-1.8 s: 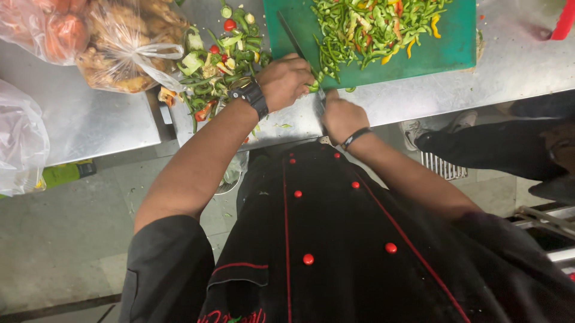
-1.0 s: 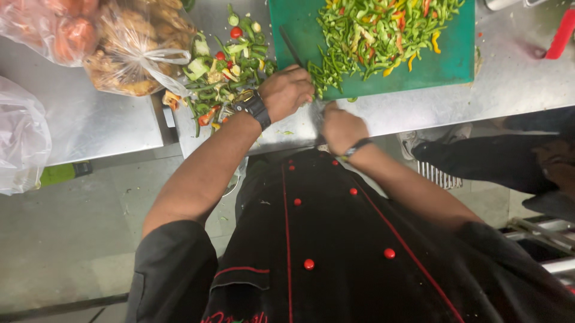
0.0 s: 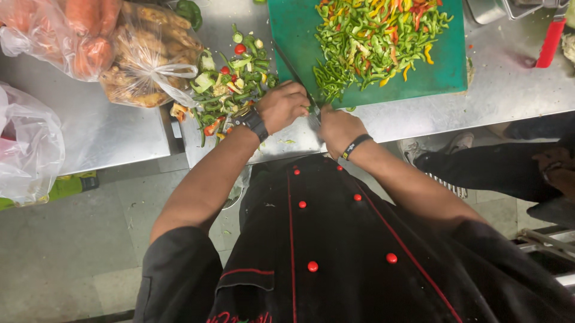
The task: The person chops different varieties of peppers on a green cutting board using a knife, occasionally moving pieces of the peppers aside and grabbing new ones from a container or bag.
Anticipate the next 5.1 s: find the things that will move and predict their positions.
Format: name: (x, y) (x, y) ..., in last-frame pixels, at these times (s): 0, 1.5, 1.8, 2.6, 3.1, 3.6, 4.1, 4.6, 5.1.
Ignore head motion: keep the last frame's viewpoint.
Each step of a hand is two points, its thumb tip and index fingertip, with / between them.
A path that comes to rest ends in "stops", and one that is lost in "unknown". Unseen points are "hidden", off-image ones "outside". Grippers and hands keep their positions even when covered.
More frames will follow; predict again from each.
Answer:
black-handled kitchen knife: (304, 87) (302, 84) (329, 69) (403, 20) (425, 77) (439, 90) (446, 96) (349, 94) (333, 107)
small green pepper piece: hidden hidden hidden outside outside outside (295, 50) (325, 105) (321, 109)
pile of sliced peppers: (379, 41) (379, 41) (371, 47) (383, 27) (390, 28) stops
left hand: (305, 113)/(306, 106) (296, 99)/(305, 95) (285, 111)/(290, 108) (297, 151)/(305, 144) (301, 149)/(308, 141) (305, 31)/(310, 27) (258, 3)/outside (311, 111)/(322, 106) (303, 110)/(317, 105)
right hand: (332, 141)/(334, 121) (334, 137)/(331, 112) (345, 126)/(345, 104) (397, 98)/(398, 80) (383, 134)/(382, 128) (383, 142)/(384, 136) (384, 149)/(386, 139) (360, 145)/(359, 123) (354, 150)/(354, 136)

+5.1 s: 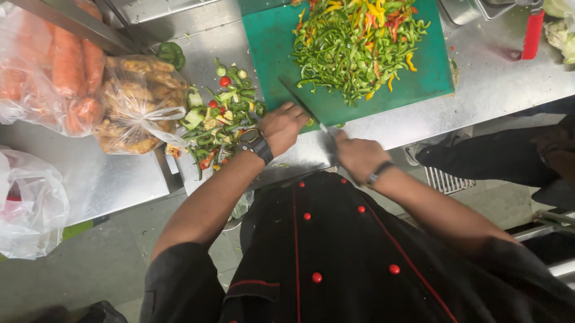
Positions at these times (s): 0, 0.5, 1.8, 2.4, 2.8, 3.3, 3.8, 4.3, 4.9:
black-handled kitchen knife: (316, 121) (307, 116) (343, 88) (303, 86) (303, 86) (303, 86) (313, 93) (296, 105) (289, 113)
green bell pepper section: (171, 56) (171, 56) (188, 30) (274, 132) (273, 149) (268, 131) (293, 103) (286, 111) (285, 118)
left hand: (294, 124)/(307, 117) (295, 124)/(306, 118) (186, 43)/(181, 37) (270, 133)/(279, 124) (262, 146)/(265, 140) (263, 136)/(260, 124) (291, 101)/(282, 88) (289, 124)/(290, 106) (286, 128)/(289, 111)
right hand: (351, 154)/(349, 141) (340, 155)/(341, 141) (356, 125)/(360, 113) (297, 143)/(284, 139) (292, 159)/(279, 153) (314, 135)/(310, 121) (337, 142)/(332, 130) (343, 156)/(334, 121) (329, 147)/(329, 135)

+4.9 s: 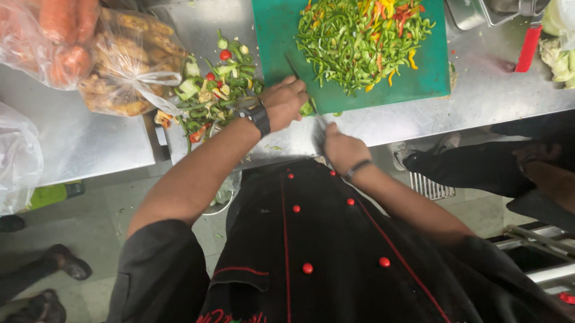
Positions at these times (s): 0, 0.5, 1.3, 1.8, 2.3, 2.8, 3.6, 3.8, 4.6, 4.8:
black-handled kitchen knife: (312, 103) (320, 109) (325, 103) (314, 87) (310, 107) (308, 103) (288, 93) (290, 95) (347, 72) (397, 85)
pile of sliced peppers: (362, 40) (362, 40) (362, 40) (362, 40) (362, 40) (362, 40) (362, 40) (362, 40) (379, 41) (364, 38)
left hand: (297, 119)/(304, 101) (297, 115)/(306, 102) (301, 110)/(307, 99) (300, 108)/(303, 97) (298, 112)/(298, 102) (298, 109)/(300, 100) (294, 113)/(292, 108) (295, 112)/(293, 108) (326, 122)/(314, 93) (353, 120)/(321, 77)
right hand: (337, 144)/(338, 131) (346, 164)/(343, 136) (330, 152)/(330, 131) (330, 131)/(332, 119) (335, 151)/(334, 134) (343, 162)/(340, 133) (319, 142)/(323, 126) (323, 148)/(324, 125) (361, 130)/(365, 104) (387, 155)/(385, 139)

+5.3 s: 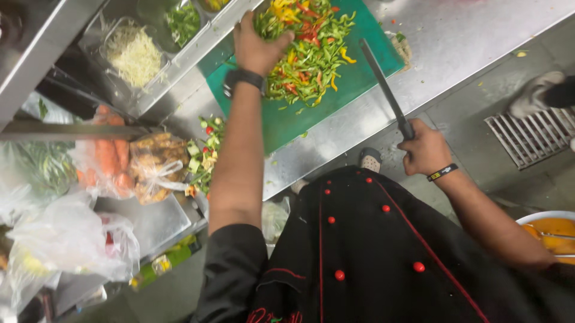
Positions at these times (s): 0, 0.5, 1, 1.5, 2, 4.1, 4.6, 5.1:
black-handled kitchen knife: (390, 97) (395, 78) (387, 64) (383, 14) stops
pile of sliced peppers: (304, 52) (206, 85) stops
white plastic bag of peppers: (72, 242) (72, 242) (72, 242) (72, 242) (66, 275) outside outside (59, 294)
left hand: (289, 33)/(252, 14) (298, 163)/(295, 157) (265, 185)/(266, 177) (130, 247)/(119, 250) (37, 297)/(31, 301) outside outside outside/(90, 320)
right hand: (408, 156)/(399, 145) (411, 139)/(402, 131) (407, 125)/(399, 116) (410, 113)/(415, 94) (186, 205)/(177, 206) unknown

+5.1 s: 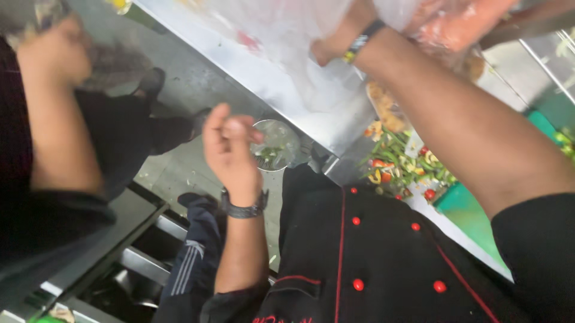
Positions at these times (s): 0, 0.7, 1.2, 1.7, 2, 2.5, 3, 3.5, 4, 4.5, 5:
black-handled kitchen knife: (544, 265) (544, 265) (544, 265) (527, 281) (491, 282) (453, 229) (463, 234) (447, 229) (449, 216) (465, 231) (454, 226)
white plastic bag of peppers: (321, 96) (430, 116) stops
red bell pepper: hidden (481, 219) (489, 263) (513, 236) (508, 237) (501, 237) (497, 236) (498, 234) (496, 229) (503, 235) (492, 227)
left hand: (242, 121)/(230, 103) (385, 176)/(382, 163) (507, 293)/(539, 283) (502, 243)/(522, 240) (493, 242)/(516, 238) (489, 248)/(509, 230) (481, 248)/(503, 229) (486, 241)/(508, 226) (482, 231)/(505, 220) (490, 233)/(511, 227) (480, 227)/(500, 218)

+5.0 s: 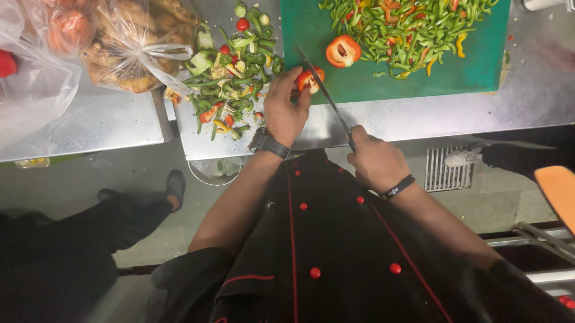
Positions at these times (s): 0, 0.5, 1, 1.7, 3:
black-handled kitchen knife: (332, 103) (305, 75) (344, 116) (322, 114) (388, 120)
red bell pepper: (310, 80) (306, 86) (307, 80) (308, 85) (269, 29)
red bell pepper quarter: hidden (322, 83) (355, 75) stops
left hand: (306, 90)/(298, 67) (305, 91)/(303, 73) (301, 77)/(299, 53) (301, 100)/(300, 93) (253, 13)/(249, 5)
right hand: (354, 156)/(357, 136) (326, 119)/(329, 99) (362, 164)/(362, 146) (354, 156)/(351, 154) (386, 173)/(377, 166)

